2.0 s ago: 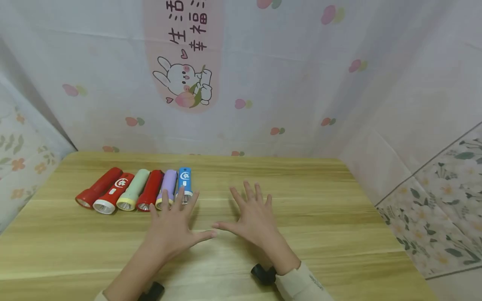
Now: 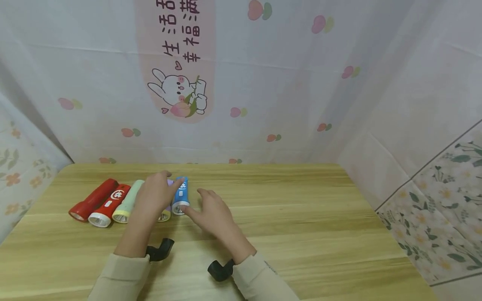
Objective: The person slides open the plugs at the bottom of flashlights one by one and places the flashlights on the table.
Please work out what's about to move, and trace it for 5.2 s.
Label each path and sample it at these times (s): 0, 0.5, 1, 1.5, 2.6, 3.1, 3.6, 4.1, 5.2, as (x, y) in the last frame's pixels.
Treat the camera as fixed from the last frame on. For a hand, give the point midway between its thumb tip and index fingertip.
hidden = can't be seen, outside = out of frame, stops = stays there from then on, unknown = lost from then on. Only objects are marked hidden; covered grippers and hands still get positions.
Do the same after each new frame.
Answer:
blue flashlight: (181, 196) (181, 196) (182, 195) (183, 193) (190, 191) (191, 186) (191, 179) (191, 174) (193, 166)
left hand: (179, 178) (182, 179) (179, 178) (183, 180) (189, 195) (190, 182) (190, 173) (188, 165) (187, 153)
right hand: (192, 198) (190, 198) (187, 200) (186, 200) (188, 204) (188, 194) (191, 189) (193, 184) (202, 179)

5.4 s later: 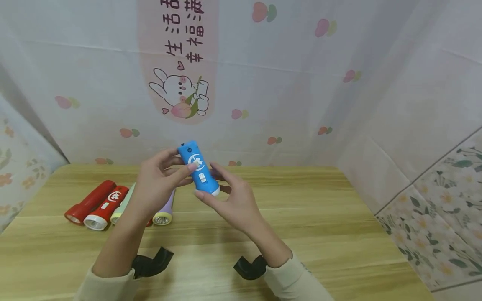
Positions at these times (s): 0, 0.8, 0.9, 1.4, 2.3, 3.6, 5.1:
blue flashlight: (199, 169) (209, 179) (209, 180) (208, 184) (213, 190) (214, 195) (212, 199)
left hand: (193, 156) (205, 166) (205, 167) (205, 168) (199, 168) (204, 174) (213, 177)
right hand: (205, 179) (209, 191) (208, 192) (209, 196) (214, 198) (214, 200) (212, 211)

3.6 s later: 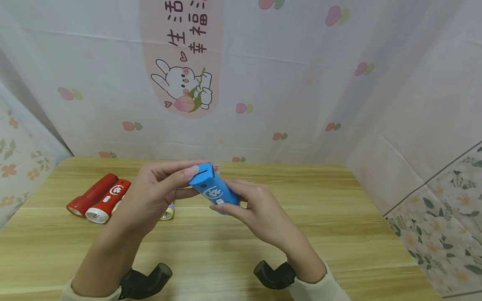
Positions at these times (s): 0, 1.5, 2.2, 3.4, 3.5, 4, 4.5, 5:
left hand: (205, 169) (214, 172) (209, 165) (214, 169) (215, 169) (211, 170) (210, 173) (211, 174)
right hand: (215, 196) (212, 208) (216, 196) (218, 195) (219, 197) (215, 198) (214, 204) (212, 207)

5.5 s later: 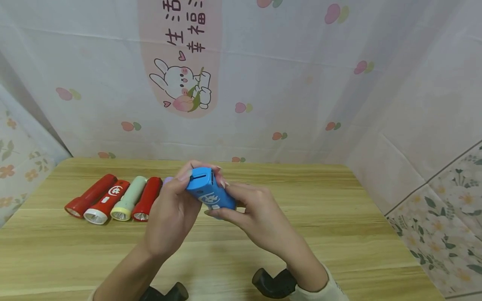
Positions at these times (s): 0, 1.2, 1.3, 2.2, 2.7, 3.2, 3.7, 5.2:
right hand: (212, 207) (211, 208) (211, 209) (208, 204) (212, 200) (213, 197) (210, 204) (206, 204)

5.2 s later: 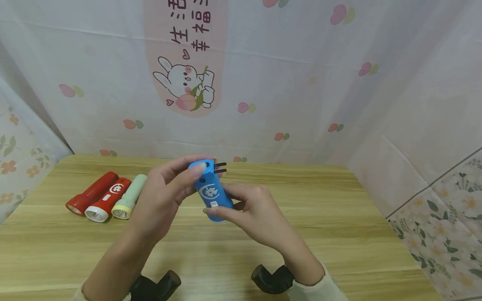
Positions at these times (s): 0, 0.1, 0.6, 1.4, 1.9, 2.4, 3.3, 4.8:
blue flashlight: hidden hidden hidden (213, 188) (206, 195) (207, 202) (207, 212) (207, 216)
left hand: (211, 165) (212, 166) (210, 165) (210, 163) (211, 175) (212, 185) (213, 201) (212, 203)
right hand: (208, 203) (209, 203) (209, 206) (210, 215) (208, 222) (209, 230) (209, 235) (209, 235)

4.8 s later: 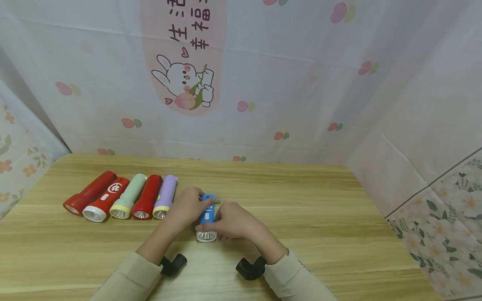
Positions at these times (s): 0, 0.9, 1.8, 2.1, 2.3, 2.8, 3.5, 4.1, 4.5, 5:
purple flashlight with yellow rim: (165, 196) (165, 196) (165, 196) (165, 196) (165, 196) (165, 196) (170, 194) (172, 195) (170, 205) (178, 208)
left hand: (211, 202) (210, 200) (178, 170) (175, 173) (172, 175) (172, 177) (176, 184) (179, 187) (182, 182) (185, 196)
right hand: (208, 235) (214, 228) (207, 207) (185, 205) (174, 207) (164, 212) (166, 206) (170, 207) (175, 202) (182, 199)

